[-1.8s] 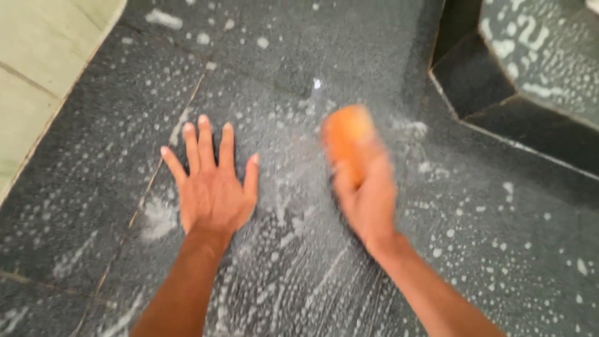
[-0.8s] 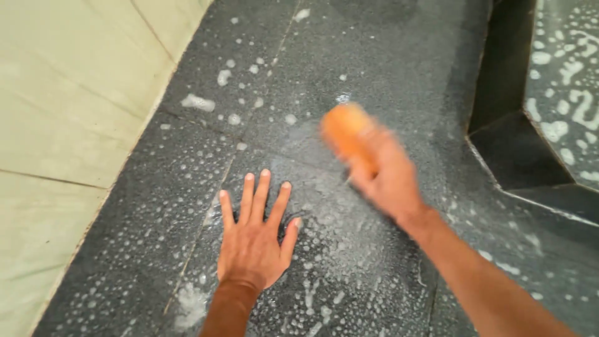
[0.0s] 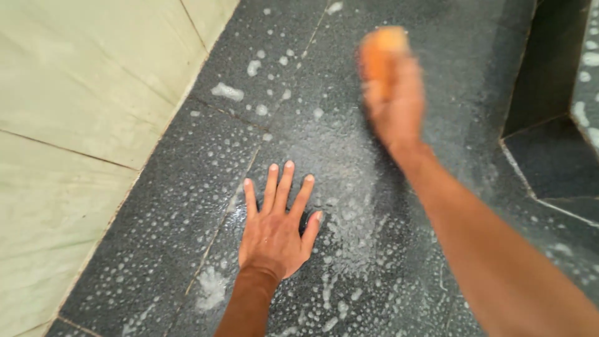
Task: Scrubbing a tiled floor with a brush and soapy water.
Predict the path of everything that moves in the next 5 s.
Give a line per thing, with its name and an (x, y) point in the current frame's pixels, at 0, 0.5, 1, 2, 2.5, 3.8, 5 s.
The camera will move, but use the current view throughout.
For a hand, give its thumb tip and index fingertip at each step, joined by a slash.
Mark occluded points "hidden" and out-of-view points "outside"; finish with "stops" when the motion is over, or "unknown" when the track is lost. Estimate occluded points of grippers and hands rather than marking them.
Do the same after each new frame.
orange scrub brush: (383, 61) (302, 75) (312, 14) (294, 124) (367, 156) (443, 199) outside
left hand: (316, 214)/(306, 175) (316, 214)/(307, 174) (317, 214)/(307, 175) (316, 214)/(307, 175) (317, 213)/(307, 172) (317, 212)/(309, 172) (512, 325)/(523, 286)
right hand: (374, 85)/(393, 56) (312, 98)/(313, 66) (312, 41)/(320, 5) (322, 122)/(312, 92) (392, 164)/(393, 138) (432, 225)/(461, 201) outside

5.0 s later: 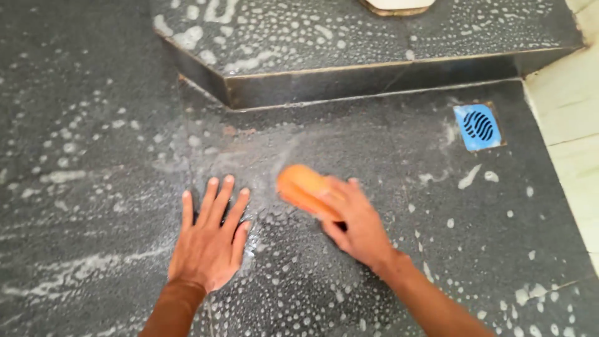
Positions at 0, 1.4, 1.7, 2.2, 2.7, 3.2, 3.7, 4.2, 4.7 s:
orange scrub brush: (310, 193) (404, 253) (352, 311) (356, 241) (266, 287) (296, 326) (384, 201) (536, 246) (472, 216)
left hand: (248, 226)/(245, 190) (246, 226)/(244, 191) (247, 226)/(245, 191) (248, 226)/(245, 193) (245, 227)/(242, 192) (247, 227)/(244, 193) (270, 224)/(261, 191) (436, 244)/(440, 210) (442, 229)/(436, 191)
right hand: (330, 207)/(330, 183) (401, 280)/(417, 259) (404, 306)/(392, 303) (350, 274)/(352, 251) (286, 336)/(285, 322) (325, 321)/(312, 303) (386, 225)/(407, 203) (521, 259)/(548, 253) (512, 222)/(502, 214)

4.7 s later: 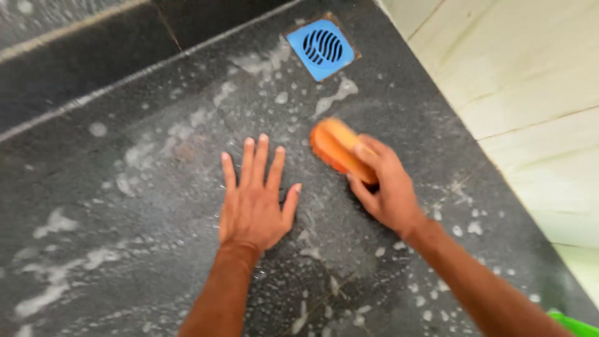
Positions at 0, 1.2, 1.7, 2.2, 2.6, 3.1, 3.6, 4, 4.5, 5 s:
orange scrub brush: (343, 152) outside outside outside outside outside outside outside outside outside
left hand: (298, 184)/(279, 144) outside outside outside outside outside outside outside outside outside
right hand: (379, 143)/(375, 136) outside outside outside outside outside outside outside outside outside

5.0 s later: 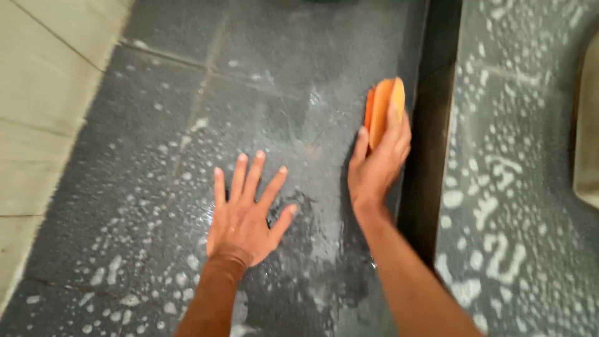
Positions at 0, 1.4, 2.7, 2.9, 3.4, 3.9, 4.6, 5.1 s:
orange scrub brush: (385, 114) (249, 64) (175, 76) (186, 146) (313, 89) (392, 26) (349, 133) (359, 83)
left hand: (292, 207)/(282, 166) (294, 206)/(282, 166) (292, 206)/(281, 167) (294, 205)/(283, 166) (297, 205)/(285, 165) (295, 204)/(284, 163) (297, 205)/(285, 164) (223, 228)/(213, 190)
right hand: (359, 140)/(387, 117) (261, 100)/(254, 68) (203, 105)/(170, 84) (221, 127)/(209, 106) (337, 102)/(336, 71) (396, 38)/(413, 7) (365, 151)/(366, 116) (355, 117)/(366, 54)

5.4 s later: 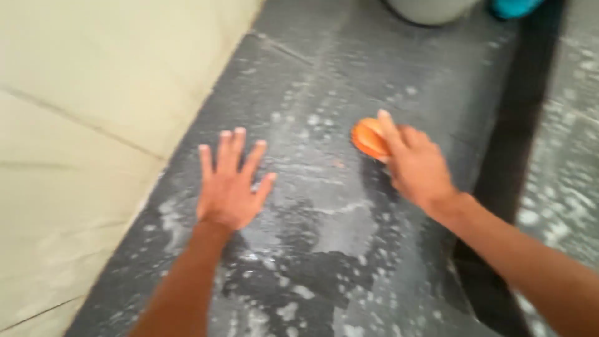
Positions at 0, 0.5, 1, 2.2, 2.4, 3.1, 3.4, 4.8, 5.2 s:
orange scrub brush: (374, 139) (334, 105) (328, 31) outside (248, 177) (320, 167) (321, 220) (347, 173) (360, 189)
left hand: (274, 179)/(264, 144) (273, 171)/(260, 136) (274, 174)/(261, 139) (156, 239)/(159, 218) (145, 240)/(148, 220) (205, 238)/(203, 213) (241, 228)/(238, 202) (292, 238)/(292, 197) (292, 236)/(291, 195)
right hand: (396, 157)/(392, 111) (345, 119)/(343, 81) (327, 47)/(333, 15) (211, 319)/(179, 334) (237, 203)/(224, 182) (302, 193)/(294, 176) (324, 238)/(314, 221) (350, 191)/(355, 171) (372, 205)/(371, 186)

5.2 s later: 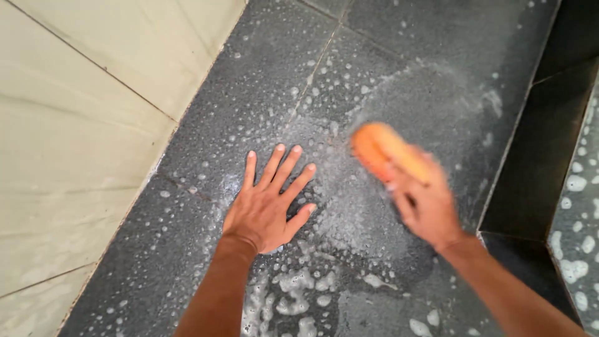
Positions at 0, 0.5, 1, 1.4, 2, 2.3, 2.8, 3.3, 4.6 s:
orange scrub brush: (388, 157) (422, 222) (423, 221) (443, 237) outside outside outside outside outside
left hand: (313, 207)/(313, 163) (310, 206)/(310, 164) (327, 223)/(325, 180) (383, 268)/(386, 229) (423, 323)/(433, 284) outside/(449, 300) outside/(414, 294) outside/(395, 290) (223, 305)/(222, 270)
right hand: (400, 175)/(400, 154) (403, 251)/(420, 225) (408, 251)/(424, 223) (423, 261)/(440, 238) outside outside outside outside outside

